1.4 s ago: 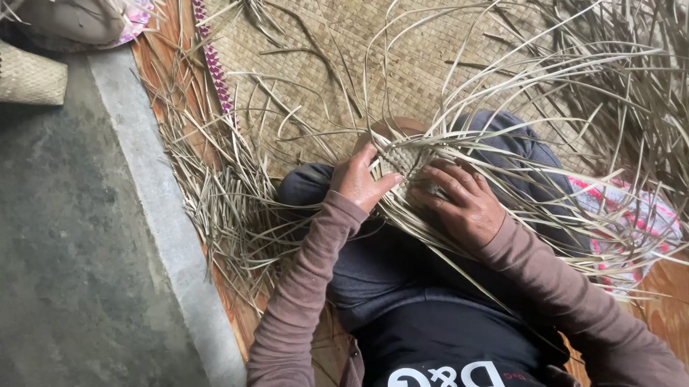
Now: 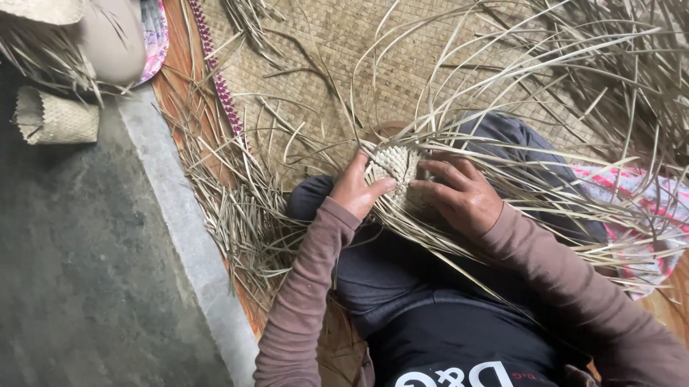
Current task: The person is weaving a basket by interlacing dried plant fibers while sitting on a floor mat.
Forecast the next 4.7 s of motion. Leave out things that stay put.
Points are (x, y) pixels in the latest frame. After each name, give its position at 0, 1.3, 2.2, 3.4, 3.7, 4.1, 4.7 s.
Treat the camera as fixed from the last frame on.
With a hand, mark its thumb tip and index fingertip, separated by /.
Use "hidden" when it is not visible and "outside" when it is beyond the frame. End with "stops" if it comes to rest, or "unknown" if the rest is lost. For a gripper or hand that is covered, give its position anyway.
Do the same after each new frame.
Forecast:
partly woven basket with long loose fibers: (398, 172) (407, 172) (407, 168) (412, 172) (412, 172) (412, 171) (407, 168)
left hand: (392, 184)/(378, 146) (399, 179)/(383, 161) (394, 178)/(378, 146) (398, 184)/(385, 152) (399, 182)/(387, 154) (398, 179)/(379, 152) (391, 167)/(373, 149)
right hand: (419, 192)/(408, 183) (427, 185)/(425, 143) (421, 188)/(422, 142) (429, 189)/(426, 148) (429, 190)/(426, 148) (433, 185)/(429, 150) (411, 237)/(406, 205)

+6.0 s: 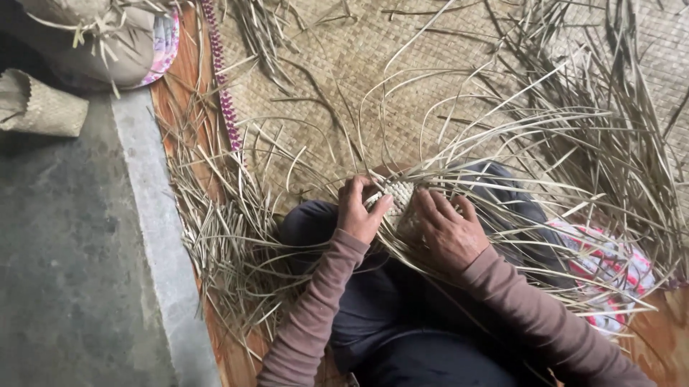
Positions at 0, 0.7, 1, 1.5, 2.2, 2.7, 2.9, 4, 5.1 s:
left hand: (394, 198)/(375, 184) (388, 198)/(370, 180) (391, 202)/(371, 177) (390, 201)/(374, 178) (387, 187)/(373, 179) (379, 185)/(373, 179) (373, 182)/(371, 180) (356, 189)/(351, 201) (373, 214)/(369, 199)
right hand: (423, 221)/(415, 200) (409, 220)/(405, 213) (403, 223)/(385, 207) (401, 219)/(382, 196) (403, 221)/(386, 195) (403, 222)/(385, 196) (402, 222)/(386, 196) (399, 252)/(389, 192) (405, 232)/(387, 190)

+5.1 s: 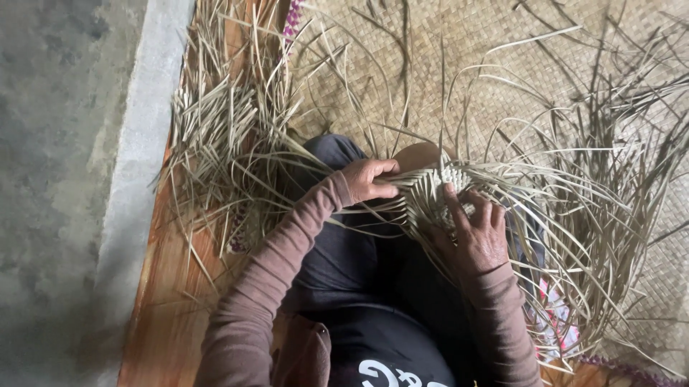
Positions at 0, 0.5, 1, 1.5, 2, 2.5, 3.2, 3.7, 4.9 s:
partly woven basket with long loose fibers: (438, 193) (433, 197) (430, 198) (431, 199) (431, 202) (430, 200) (443, 207) (450, 219) (436, 222)
round wooden mold with handle: (418, 157) (418, 157) (418, 157) (418, 157) (418, 157) (418, 157) (418, 157) (411, 161) (406, 110)
left hand: (403, 198)/(405, 183) (423, 168)/(424, 160) (428, 165)/(419, 163) (430, 167)/(423, 167) (430, 172)/(425, 172) (427, 171)/(421, 167) (418, 165)/(421, 160) (404, 188)/(417, 151) (406, 139)/(429, 96)
right hand: (430, 230)/(444, 185) (421, 236)/(435, 194) (420, 239)/(438, 192) (422, 237)/(439, 179) (418, 236)/(444, 170) (422, 236)/(445, 170) (453, 255)/(469, 229) (437, 291)/(461, 247) (416, 309)/(456, 277)

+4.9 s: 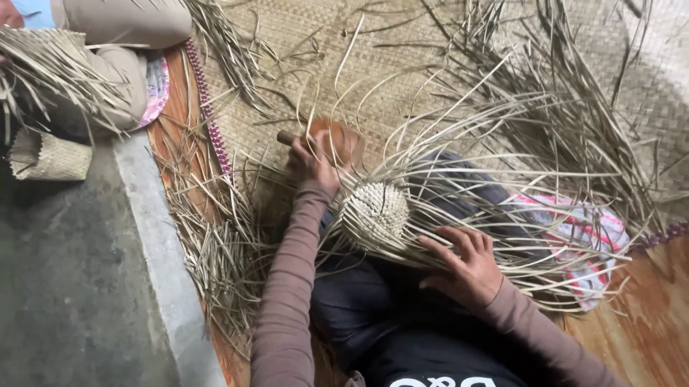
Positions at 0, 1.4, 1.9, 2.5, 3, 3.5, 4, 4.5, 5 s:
partly woven basket with long loose fibers: (377, 212) (400, 203) (409, 204) (416, 206) (414, 201) (406, 194) (413, 196) (411, 205) (418, 201)
round wooden mold with handle: (331, 147) (311, 143) stops
left hand: (342, 166)/(326, 131) (404, 219)/(398, 213) (408, 217)/(403, 212) (406, 228)/(403, 219) (410, 219)/(405, 213) (388, 193)/(385, 198) (393, 219)/(379, 217) (375, 217)/(374, 219) (339, 195)/(339, 188)
right hand: (417, 284)/(418, 239) (441, 205)/(442, 203) (440, 184)/(447, 153) (449, 215)/(465, 173) (471, 219)/(481, 197) (410, 233)/(407, 220) (418, 243)/(423, 214) (426, 246)/(416, 225) (425, 243)/(418, 221)

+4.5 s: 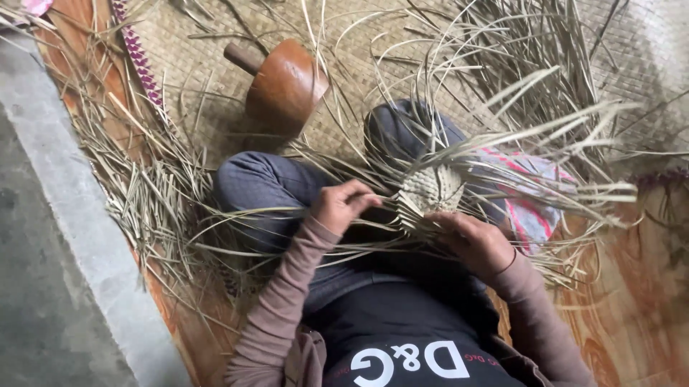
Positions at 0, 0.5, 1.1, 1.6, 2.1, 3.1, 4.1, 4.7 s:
partly woven basket with long loose fibers: (430, 195) (436, 190) (435, 193) (435, 188) (430, 175) (433, 178) (434, 178) (435, 188)
left hand: (378, 197)/(376, 199) (337, 165)/(339, 157) (411, 190)/(410, 200) (399, 182)/(401, 180) (402, 189)/(386, 173) (402, 191)/(407, 191) (399, 187)/(402, 189) (403, 197)/(400, 196)
right hand: (433, 238)/(427, 214) (431, 234)/(429, 210) (436, 237)/(436, 200) (430, 233)/(433, 203) (421, 213)/(429, 202) (418, 210)/(425, 201) (432, 202)/(425, 192) (456, 109)/(474, 146)

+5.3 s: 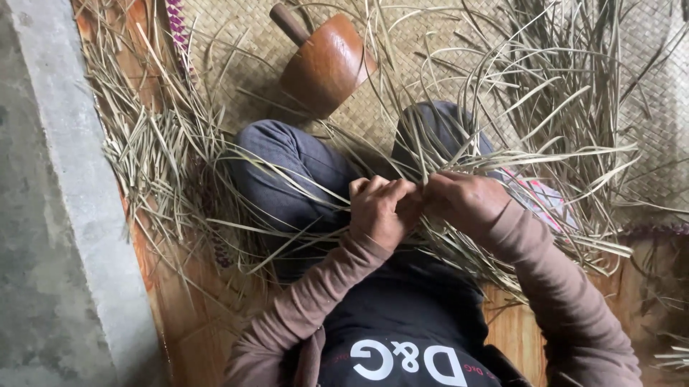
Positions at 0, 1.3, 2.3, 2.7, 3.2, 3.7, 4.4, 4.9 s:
partly woven basket with long loose fibers: (436, 202) (454, 201) (453, 199) (452, 197) (455, 202) (451, 212) (451, 214) (458, 213)
left hand: (429, 204)/(419, 195) (418, 205)/(413, 179) (429, 207)/(404, 197) (428, 194)/(418, 196) (428, 202)/(425, 203) (426, 209)/(434, 212) (430, 212)/(435, 215) (426, 215)/(419, 232)
right hand: (426, 208)/(430, 195) (368, 319)/(366, 319) (448, 213)/(454, 206) (448, 214)/(455, 210) (449, 218)/(451, 210) (444, 205)/(444, 199) (443, 189)/(439, 189) (496, 138)/(528, 93)

